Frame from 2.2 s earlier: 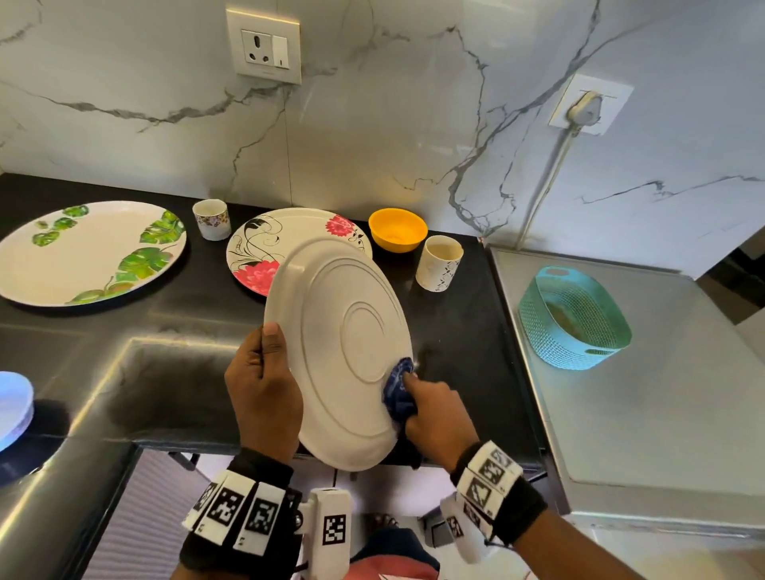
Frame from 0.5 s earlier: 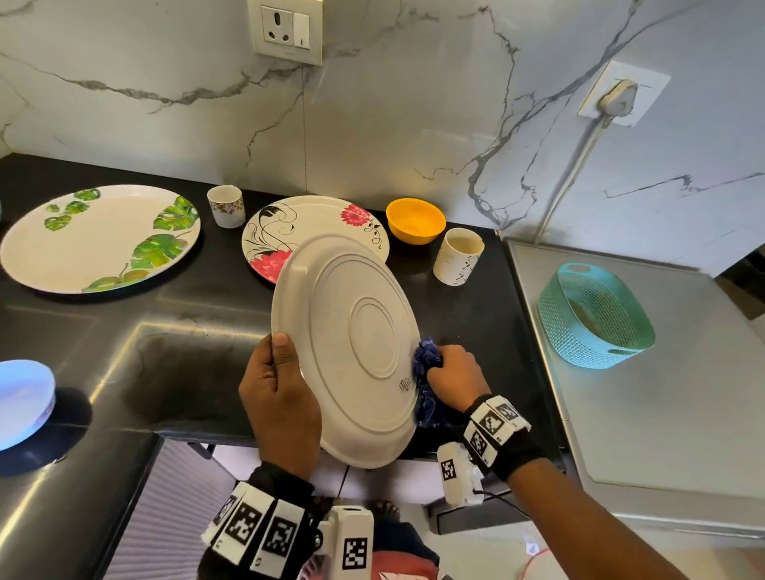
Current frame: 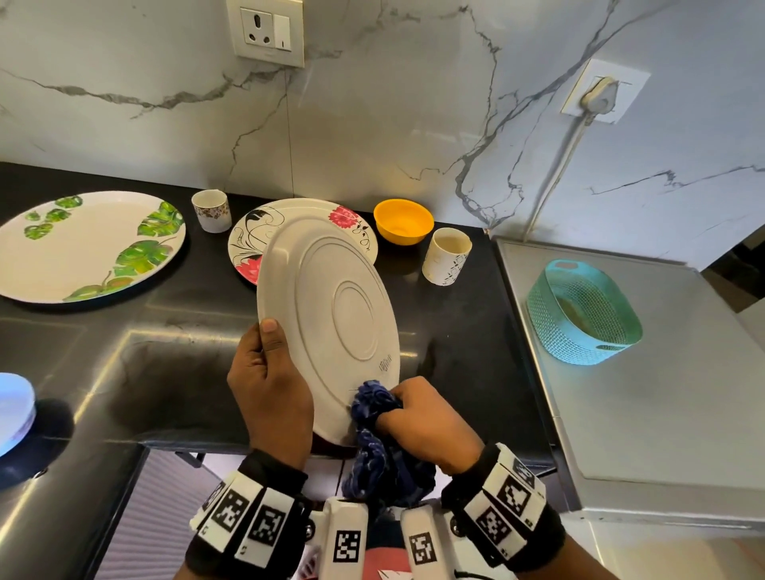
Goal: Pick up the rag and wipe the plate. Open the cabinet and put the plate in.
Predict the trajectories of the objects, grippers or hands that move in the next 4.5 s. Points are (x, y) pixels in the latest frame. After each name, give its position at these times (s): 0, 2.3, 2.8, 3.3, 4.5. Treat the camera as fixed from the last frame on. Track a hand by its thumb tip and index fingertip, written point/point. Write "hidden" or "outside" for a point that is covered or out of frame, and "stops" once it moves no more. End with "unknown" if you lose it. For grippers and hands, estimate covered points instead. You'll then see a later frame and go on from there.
round plate with plain white back: (329, 329) (425, 314) hidden hidden hidden
blue checked rag: (380, 445) (445, 401) stops
left hand: (266, 323)/(287, 323) (250, 305)/(293, 282) unknown
right hand: (379, 421)/(381, 427) (537, 432)/(523, 394) unknown

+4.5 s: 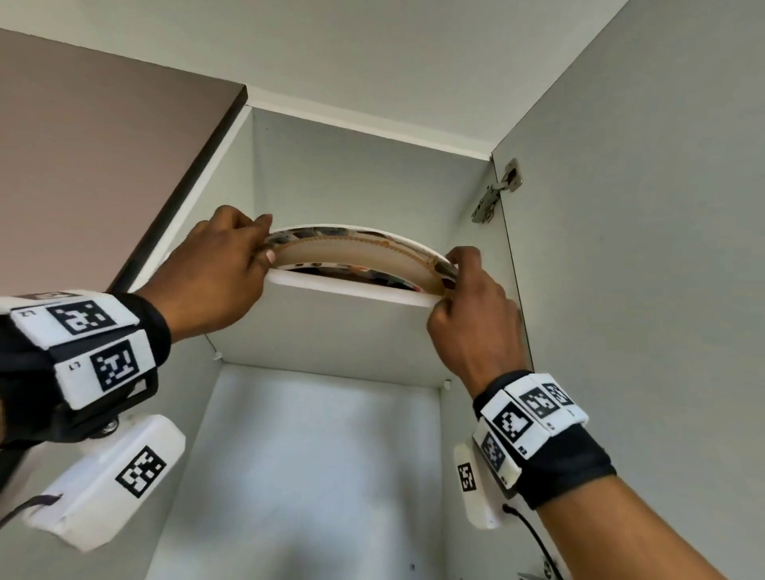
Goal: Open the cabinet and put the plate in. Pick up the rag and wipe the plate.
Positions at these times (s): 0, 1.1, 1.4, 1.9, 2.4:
round plate with plain white back: (360, 249) (334, 263) (334, 263) hidden hidden
left hand: (272, 250)/(269, 216) (254, 379)/(276, 339) outside unknown
right hand: (448, 302)/(445, 258) (404, 394)/(413, 326) outside/(306, 554) unknown

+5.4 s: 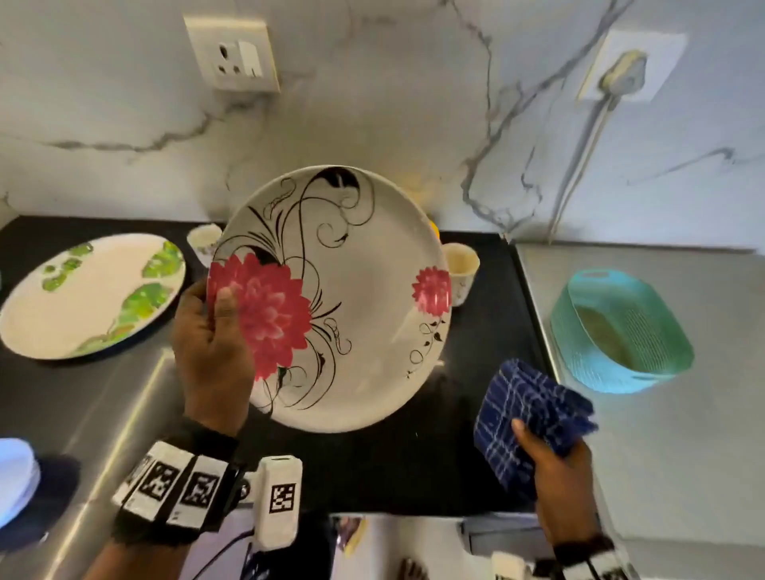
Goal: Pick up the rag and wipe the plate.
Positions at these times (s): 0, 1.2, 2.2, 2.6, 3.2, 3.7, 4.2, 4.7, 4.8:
blue checked rag: hidden (453, 340) (428, 319) (416, 358) (414, 343) (403, 360) (407, 351) (425, 338) (416, 372)
red flower patterned plate: hidden (386, 389) (418, 400) (429, 397) (420, 390) (411, 386) stops

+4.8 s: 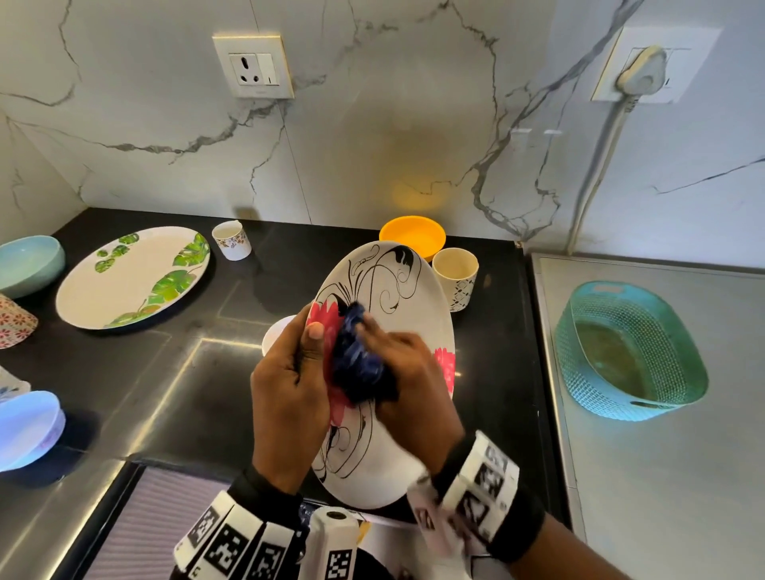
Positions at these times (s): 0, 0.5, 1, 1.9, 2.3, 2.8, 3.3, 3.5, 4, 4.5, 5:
blue checked rag: (357, 359) (394, 324) (391, 336) (425, 322) (430, 329) (407, 359) (393, 382) (394, 382) (376, 408) (379, 396) (350, 424)
red flower patterned plate: (381, 374) (381, 378) (376, 382) (373, 392) (373, 394) (363, 395) (365, 401) (366, 406) (360, 409) (347, 409) (321, 406)
left hand: (316, 328)/(325, 303) (318, 330)/(330, 304) (312, 339)/(322, 309) (308, 354)/(321, 325) (306, 359)/(318, 330) (295, 359)/(311, 330) (295, 364)/(308, 336) (293, 366)/(307, 335) (283, 366)/(299, 338) (270, 365)/(290, 346) (244, 356)/(265, 338)
right hand: (370, 393)/(362, 327) (401, 349)/(394, 308) (398, 361)/(387, 318) (427, 340)/(421, 317) (431, 353)/(421, 337) (411, 377)/(402, 348) (400, 406)/(388, 362) (396, 402)/(388, 365) (380, 439)/(370, 384) (387, 417)/(377, 377) (351, 444)/(342, 412)

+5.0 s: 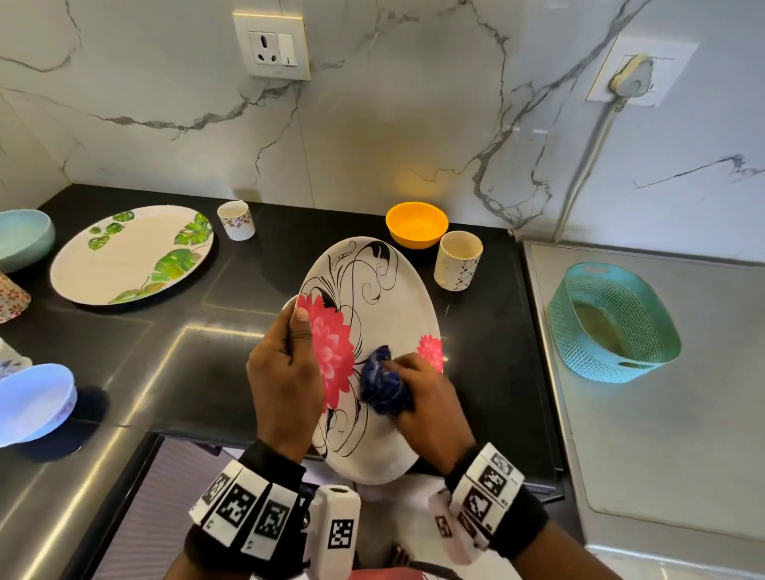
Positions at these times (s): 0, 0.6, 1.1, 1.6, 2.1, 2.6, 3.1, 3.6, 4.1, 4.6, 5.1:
blue checked rag: (382, 383) (341, 453) (350, 452) (372, 452) (378, 452) (390, 437) (398, 435) (426, 395) (438, 389) (435, 366) (415, 395)
red flower patterned plate: (368, 359) (347, 348) (349, 336) (352, 334) (345, 342) (337, 353) (340, 359) (349, 358) (343, 368) (351, 366) (346, 357)
left hand: (300, 312)/(313, 299) (278, 308)/(296, 298) (282, 297)/(298, 288) (285, 293)/(300, 293) (276, 301)/(293, 301) (262, 310)/(281, 312) (271, 306)/(288, 306) (294, 290)/(308, 289) (283, 298)/(299, 298) (295, 289)/(310, 292) (287, 290)/(303, 295)
right hand: (385, 400)/(374, 373) (355, 473)/(336, 425) (367, 468)/(347, 426) (382, 463)/(363, 423) (389, 464)/(373, 435) (409, 439)/(400, 425) (411, 449)/(404, 434) (436, 405)/(430, 394) (448, 405)/(429, 385) (450, 391)/(436, 361) (429, 419)/(414, 393)

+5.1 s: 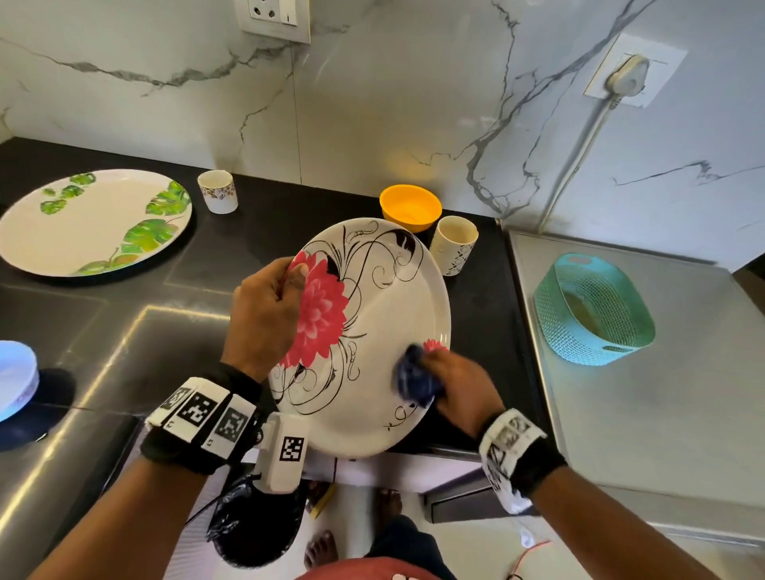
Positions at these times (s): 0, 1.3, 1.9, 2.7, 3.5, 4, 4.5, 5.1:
blue checked rag: (416, 375) (419, 387) (484, 234) (527, 278) (507, 302) (548, 249) (495, 242) (547, 214)
red flower patterned plate: (360, 336) (358, 336) (393, 319) (398, 328) (357, 254) (373, 278) (369, 336) (386, 305)
left hand: (301, 264)/(314, 270) (304, 266)/(315, 259) (380, 267)/(388, 239) (358, 309)/(362, 285) (205, 208)/(232, 204) (217, 254)/(237, 230) (354, 252)/(371, 247) (339, 232)/(355, 227)
right hand: (430, 400)/(414, 374) (421, 390)/(412, 380) (476, 249)/(475, 221) (503, 282)/(503, 270) (485, 294)/(485, 280) (521, 249)/(521, 252) (492, 253)/(478, 232) (526, 233)/(522, 212)

